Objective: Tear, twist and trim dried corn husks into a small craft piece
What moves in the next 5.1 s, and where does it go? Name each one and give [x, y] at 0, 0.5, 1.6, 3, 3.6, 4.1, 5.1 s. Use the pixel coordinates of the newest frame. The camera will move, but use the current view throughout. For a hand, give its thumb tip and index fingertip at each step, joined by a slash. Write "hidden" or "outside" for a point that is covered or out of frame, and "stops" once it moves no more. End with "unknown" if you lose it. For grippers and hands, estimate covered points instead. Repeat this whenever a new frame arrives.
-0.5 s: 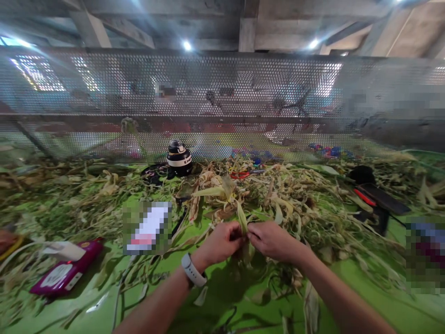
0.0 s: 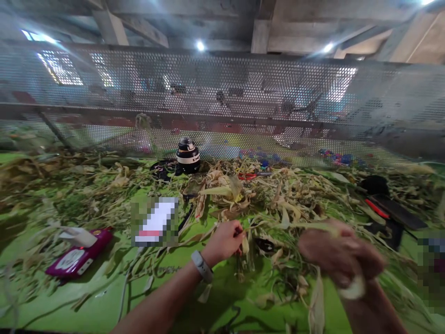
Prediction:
pale green corn husk: [244, 239] [249, 228] [239, 216] [227, 204] [235, 209] [241, 217] [223, 208]
torn corn husk piece: [327, 232] [440, 182] hidden hidden hidden hidden hidden
black-handled scissors: [263, 244] [263, 244] [263, 244] [255, 237] [268, 207] [262, 210] [266, 213]
left hand: [248, 235]/[244, 239] [252, 236]/[247, 239] [251, 223]/[251, 220] [237, 209]/[234, 201] [244, 217]/[244, 216] [245, 219]/[250, 213] [235, 207]/[230, 204]
right hand: [301, 244]/[306, 264] [415, 219]/[438, 246] [252, 225]/[257, 234] [265, 245]/[262, 239] [278, 216]/[275, 216] [275, 224]/[271, 227] [261, 228]/[263, 222]

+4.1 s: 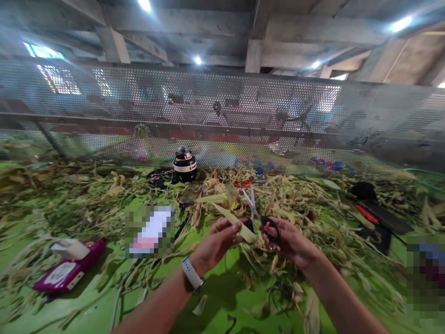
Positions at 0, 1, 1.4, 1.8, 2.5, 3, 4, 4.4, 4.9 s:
pale green corn husk: [236, 224] [218, 215] [213, 210] [225, 217] [226, 216] [224, 215] [229, 214] [238, 226] [237, 229]
black-handled scissors: [256, 216] [260, 220] [249, 235] [249, 231] [251, 232] [251, 234] [262, 240] [268, 238] [268, 237]
left hand: [240, 226]/[244, 220] [231, 214]/[226, 212] [222, 208]/[218, 206] [234, 218]/[233, 216] [233, 219]/[232, 216] [231, 216]/[232, 214] [238, 218]/[233, 227] [242, 235]/[225, 244] [241, 238]/[224, 245]
right hand: [268, 229]/[265, 232] [256, 234]/[258, 228] [245, 241]/[251, 244] [246, 240]/[249, 243] [248, 240]/[251, 242] [245, 242]/[257, 245] [255, 248]/[265, 247] [263, 243]/[271, 245] [263, 246]/[275, 244]

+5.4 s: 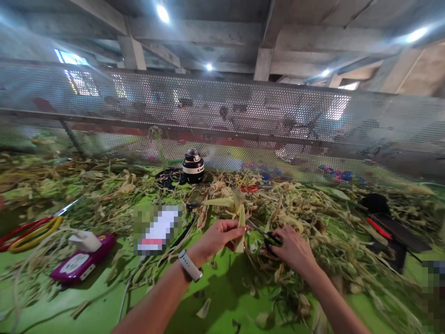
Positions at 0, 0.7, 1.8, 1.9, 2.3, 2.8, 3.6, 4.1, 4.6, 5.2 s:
pale green corn husk: [241, 226] [245, 230] [245, 246] [238, 244] [231, 244] [238, 241] [240, 232] [237, 214] [230, 208] [234, 211]
black-handled scissors: [266, 237] [267, 244] hidden hidden hidden hidden [267, 248] hidden hidden hidden
left hand: [247, 230]/[250, 231] [251, 231]/[249, 233] [228, 210]/[223, 229] [230, 212]/[229, 230] [238, 226]/[233, 236] [245, 230]/[236, 240] [244, 230]/[241, 245] [229, 207]/[236, 215] [239, 219]/[239, 228] [240, 221]/[237, 222]
right hand: [271, 244]/[272, 240] [270, 243]/[274, 243] [244, 225]/[245, 235] [243, 224]/[246, 233] [242, 226]/[244, 235] [244, 223]/[249, 234] [259, 204]/[260, 217] [248, 220]/[244, 219] [242, 230]/[236, 230] [241, 229]/[240, 229]

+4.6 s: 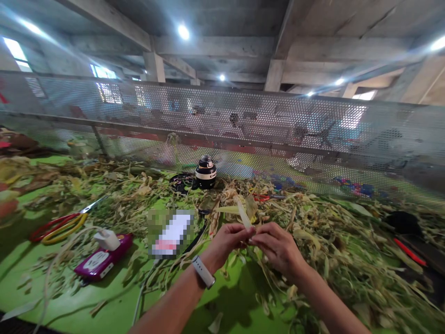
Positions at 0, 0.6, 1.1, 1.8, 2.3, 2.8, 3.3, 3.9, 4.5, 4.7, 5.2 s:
left hand: [254, 230]/[254, 239] [255, 233]/[251, 233] [256, 235]/[255, 236] [261, 238]/[260, 228] [260, 240]/[259, 227] [263, 247]/[263, 236] [260, 237]/[255, 236] [260, 238]/[258, 235] [254, 236]/[250, 232] [254, 234]/[251, 231] [259, 235]/[258, 235]
right hand: [257, 242]/[250, 241] [256, 240]/[255, 240] [258, 238]/[257, 239] [258, 232]/[259, 228] [262, 229]/[261, 231] [257, 235]/[261, 244] [261, 229]/[261, 241] [260, 228]/[262, 240] [260, 235]/[257, 234] [260, 232]/[257, 234] [260, 231]/[260, 234]

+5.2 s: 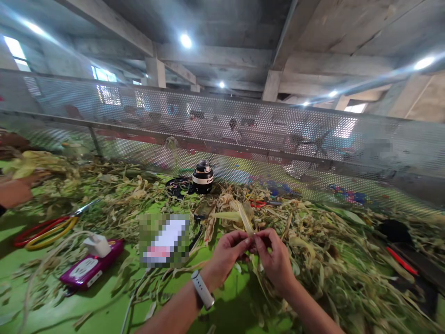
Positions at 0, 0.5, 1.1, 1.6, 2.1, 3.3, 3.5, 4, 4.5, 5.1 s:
pale green corn husk: [246, 222] [247, 224] [248, 224] [250, 225] [252, 235] [249, 227] stops
left hand: [255, 242]/[253, 242] [256, 242]/[256, 244] [256, 242]/[254, 240] [254, 242]/[251, 239] [256, 250]/[253, 248] [248, 240]/[244, 235] [247, 237]/[244, 236] [249, 240]/[248, 238] [255, 244]/[251, 241] [253, 245]/[250, 241]
right hand: [256, 238]/[255, 241] [254, 236]/[256, 240] [255, 238]/[255, 247] [255, 239]/[256, 246] [256, 234]/[254, 239] [257, 244]/[251, 238] [254, 244]/[250, 241] [258, 240]/[253, 238] [260, 241]/[256, 229] [257, 242]/[252, 242]

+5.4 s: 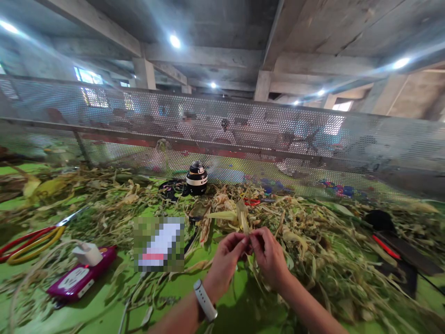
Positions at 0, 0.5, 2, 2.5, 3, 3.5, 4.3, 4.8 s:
pale green corn husk: [245, 225] [247, 229] [245, 224] [243, 226] [243, 228] [245, 229] [246, 231] [246, 235]
left hand: [251, 241]/[248, 242] [251, 240]/[248, 241] [248, 242]/[245, 240] [242, 238]/[241, 235] [242, 238]/[240, 237] [248, 238]/[247, 240] [246, 240]/[246, 240] [246, 240]/[244, 237]
right hand: [253, 238]/[250, 240] [251, 235]/[249, 236] [258, 232]/[256, 227] [252, 242]/[244, 240] [254, 243]/[245, 241] [251, 238]/[249, 240] [249, 236]/[248, 238] [253, 233]/[252, 234]

